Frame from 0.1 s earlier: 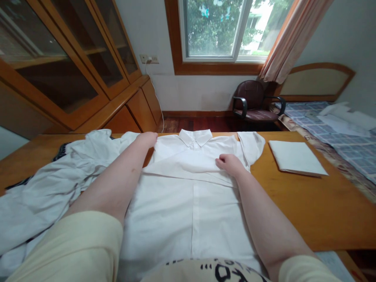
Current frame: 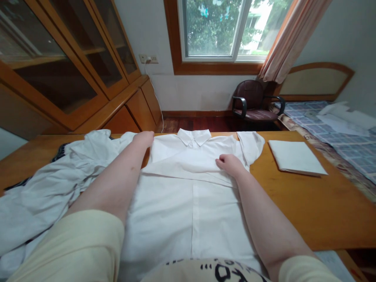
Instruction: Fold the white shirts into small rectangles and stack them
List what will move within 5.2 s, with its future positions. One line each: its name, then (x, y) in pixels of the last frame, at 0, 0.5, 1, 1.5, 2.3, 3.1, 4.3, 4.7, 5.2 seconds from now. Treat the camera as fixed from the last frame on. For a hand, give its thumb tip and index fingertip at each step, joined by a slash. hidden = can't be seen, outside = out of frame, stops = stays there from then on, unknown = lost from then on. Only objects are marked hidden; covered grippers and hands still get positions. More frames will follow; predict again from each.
left hand: (154, 140)/(154, 139) (156, 146)/(153, 146) (151, 144)/(148, 143) (149, 164)/(146, 164) (145, 166)/(153, 157) (147, 156)/(148, 160) (159, 140)/(157, 142) (157, 137)/(157, 137) (145, 156)/(146, 151)
right hand: (217, 160)/(220, 165) (216, 160)/(221, 166) (218, 158)/(222, 163) (218, 156)/(221, 162) (236, 177)/(242, 176) (244, 181)/(247, 181) stops

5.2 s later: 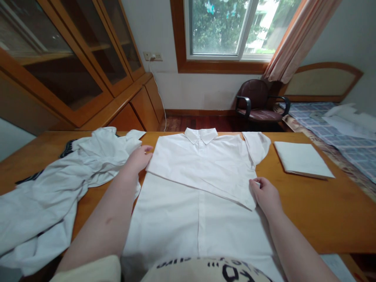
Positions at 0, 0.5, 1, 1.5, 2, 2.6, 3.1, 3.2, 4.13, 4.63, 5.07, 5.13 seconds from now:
left hand: (150, 154)/(151, 149) (147, 171)/(150, 166) (145, 171)/(150, 165) (149, 169)/(149, 168) (150, 169)/(150, 168) (157, 167)/(155, 159) (177, 158)/(170, 147) (176, 156)/(166, 145) (173, 145)/(160, 136) (169, 145)/(167, 142) (171, 144)/(160, 137) (170, 143)/(160, 137)
right hand: (252, 180)/(252, 184) (253, 180)/(256, 180) (254, 179)/(256, 180) (255, 180)/(257, 178) (255, 180)/(258, 175) (252, 180)/(257, 175) (254, 181)/(253, 177) (254, 181)/(253, 177) (253, 181)/(251, 180) stops

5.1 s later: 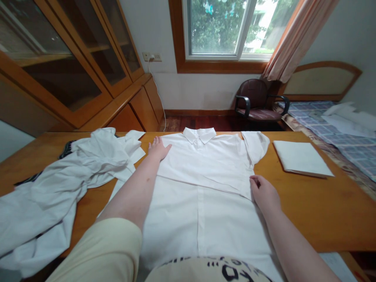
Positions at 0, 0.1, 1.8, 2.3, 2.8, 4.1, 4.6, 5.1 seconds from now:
left hand: (170, 144)/(159, 137) (169, 143)/(159, 137) (156, 138)/(154, 134) (174, 146)/(163, 139) (173, 145)/(158, 137) (169, 142)/(157, 136) (212, 173)/(213, 160) (163, 165)/(157, 154)
right hand: (252, 180)/(251, 180) (252, 180)/(251, 180) (253, 179)/(251, 178) (252, 180)/(249, 179) (252, 180)/(248, 178) (225, 179)/(225, 163) unknown

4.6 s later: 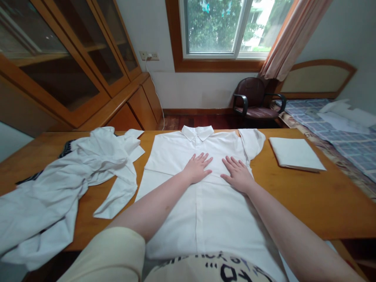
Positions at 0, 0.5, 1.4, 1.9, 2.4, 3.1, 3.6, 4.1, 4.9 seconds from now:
left hand: (211, 169)/(211, 157) (163, 162)/(156, 152) unknown

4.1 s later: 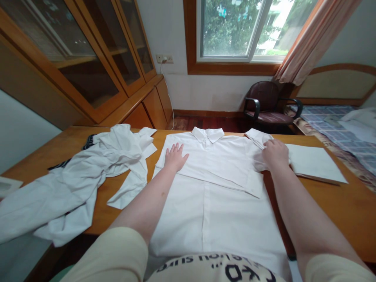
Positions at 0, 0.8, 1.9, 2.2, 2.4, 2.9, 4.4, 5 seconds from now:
right hand: (265, 149)/(263, 145) (260, 137)/(258, 135) (214, 180)/(208, 174) (214, 181)/(210, 171) (215, 181)/(211, 171) (263, 157)/(261, 154) (256, 159)/(256, 162) (254, 157)/(254, 162)

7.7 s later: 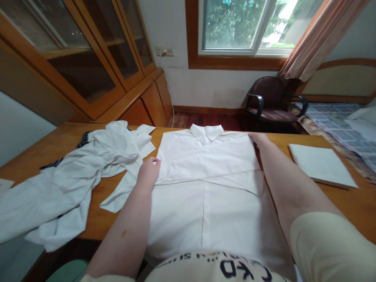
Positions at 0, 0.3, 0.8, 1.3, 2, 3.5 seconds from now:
left hand: (158, 161)/(158, 162) (158, 161)/(158, 162) (158, 161)/(158, 162) (159, 161)/(159, 162) (188, 171)/(187, 159) (191, 160)/(186, 148)
right hand: (246, 134)/(248, 135) (248, 140)/(249, 143) (248, 156)/(253, 158) (254, 167)/(262, 166) (223, 158)/(224, 148) (239, 148)/(246, 140)

